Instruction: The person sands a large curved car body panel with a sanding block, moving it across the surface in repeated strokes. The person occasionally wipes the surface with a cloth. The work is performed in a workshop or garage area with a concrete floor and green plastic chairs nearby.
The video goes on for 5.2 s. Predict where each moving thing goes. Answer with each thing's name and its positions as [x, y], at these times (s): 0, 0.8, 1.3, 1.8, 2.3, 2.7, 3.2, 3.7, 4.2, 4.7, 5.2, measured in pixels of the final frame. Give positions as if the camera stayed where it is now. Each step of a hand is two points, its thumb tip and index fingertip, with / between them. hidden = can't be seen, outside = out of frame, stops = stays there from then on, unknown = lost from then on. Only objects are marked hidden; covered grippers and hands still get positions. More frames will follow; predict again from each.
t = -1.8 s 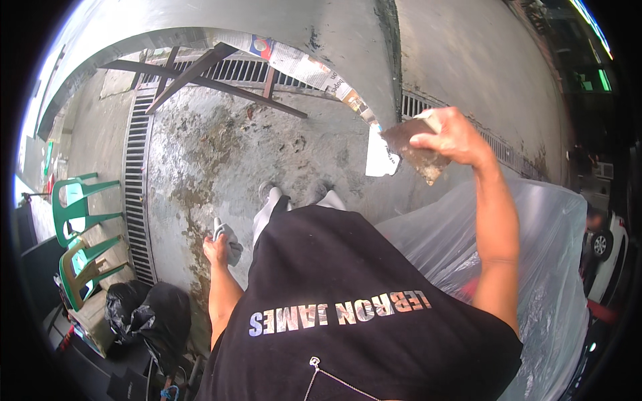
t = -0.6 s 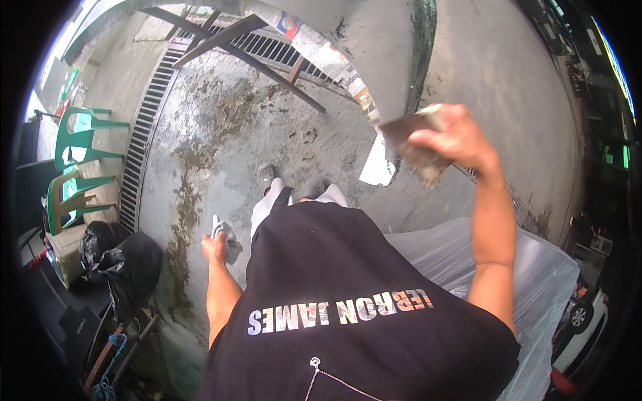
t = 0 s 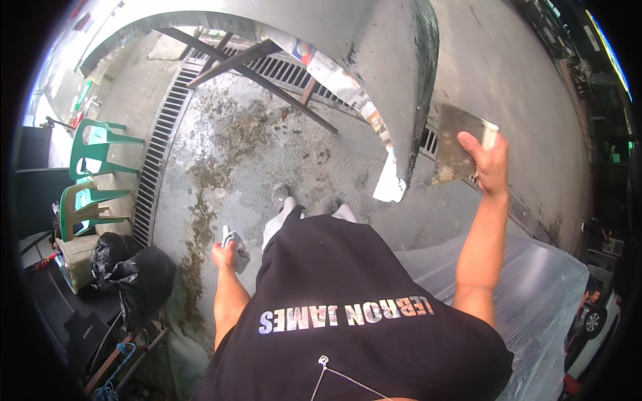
metal putty scraper: [461, 143] [445, 140] [413, 81] [403, 77] [401, 77] [408, 73] [395, 69] [379, 72] [367, 64] [370, 52] [398, 42]
gray cloth rag: [236, 249] [232, 234] [226, 199] [207, 188] [217, 194] [215, 205] [216, 196] [218, 198] [219, 193] [210, 182] [214, 183]
left hand: [233, 244]/[220, 244] [232, 229]/[218, 228] [225, 193]/[214, 193] [207, 181]/[197, 181] [215, 188]/[205, 188] [214, 197]/[203, 199] [214, 191]/[203, 191] [216, 191]/[205, 191] [218, 184]/[208, 185] [211, 174]/[201, 174] [213, 175]/[202, 175]
right hand: [461, 133]/[460, 127] [448, 139]/[452, 127] [407, 78]/[411, 72] [400, 73]/[404, 71] [399, 70]/[403, 67] [406, 65]/[410, 64] [393, 62]/[393, 60] [384, 61]/[387, 59] [374, 57]/[379, 55] [376, 44]/[384, 39] [398, 32]/[405, 32]

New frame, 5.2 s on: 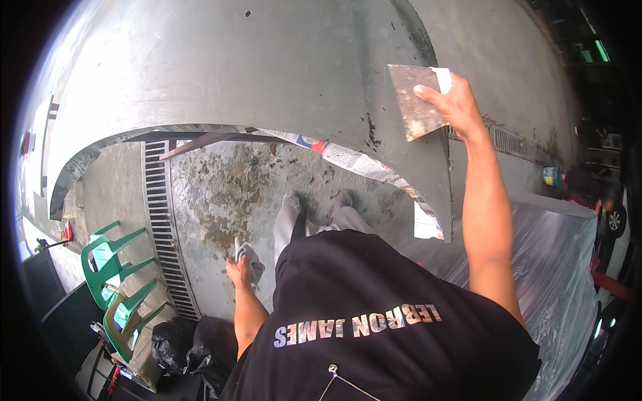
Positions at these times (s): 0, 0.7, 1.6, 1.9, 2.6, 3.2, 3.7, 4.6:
metal putty scraper: [417, 99] [391, 154] [405, 155] [404, 152] [391, 173] [390, 156] [377, 151] [380, 153]
gray cloth rag: [250, 261] [257, 265] [238, 245] [233, 241] [234, 248] [231, 247] [235, 254] [235, 265]
left hand: [245, 255]/[234, 257] [252, 258]/[240, 259] [235, 235]/[226, 233] [232, 233]/[223, 232] [233, 237]/[225, 237] [230, 239]/[221, 239] [231, 246]/[222, 243] [231, 259]/[222, 260]
right hand: [417, 89]/[418, 80] [403, 141]/[401, 132] [408, 144]/[408, 134] [408, 143]/[406, 132] [400, 166]/[405, 157] [392, 146]/[393, 137] [387, 142]/[389, 130] [381, 150]/[381, 138]

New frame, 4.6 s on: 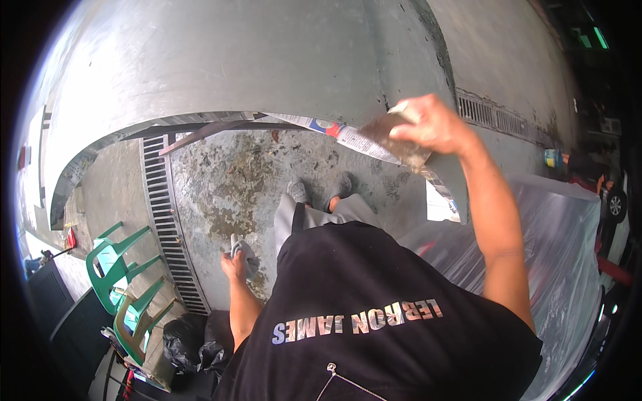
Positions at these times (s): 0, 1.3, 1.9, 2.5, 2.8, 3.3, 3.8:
metal putty scraper: [397, 136] [413, 174] [420, 169] [418, 143] [413, 145] [394, 135] [416, 167]
gray cloth rag: [244, 257] [191, 192] [187, 189] [195, 184] [193, 203] [193, 194] [189, 203]
left hand: [240, 251]/[230, 252] [191, 186]/[181, 183] [188, 184]/[178, 181] [194, 179]/[184, 176] [192, 195]/[183, 193] [192, 188]/[181, 186] [187, 195]/[177, 193]
right hand: [399, 133]/[397, 121] [409, 175]/[410, 174] [417, 173]/[416, 171] [419, 155]/[424, 149] [411, 155]/[415, 152] [397, 147]/[403, 144] [412, 170]/[413, 168]

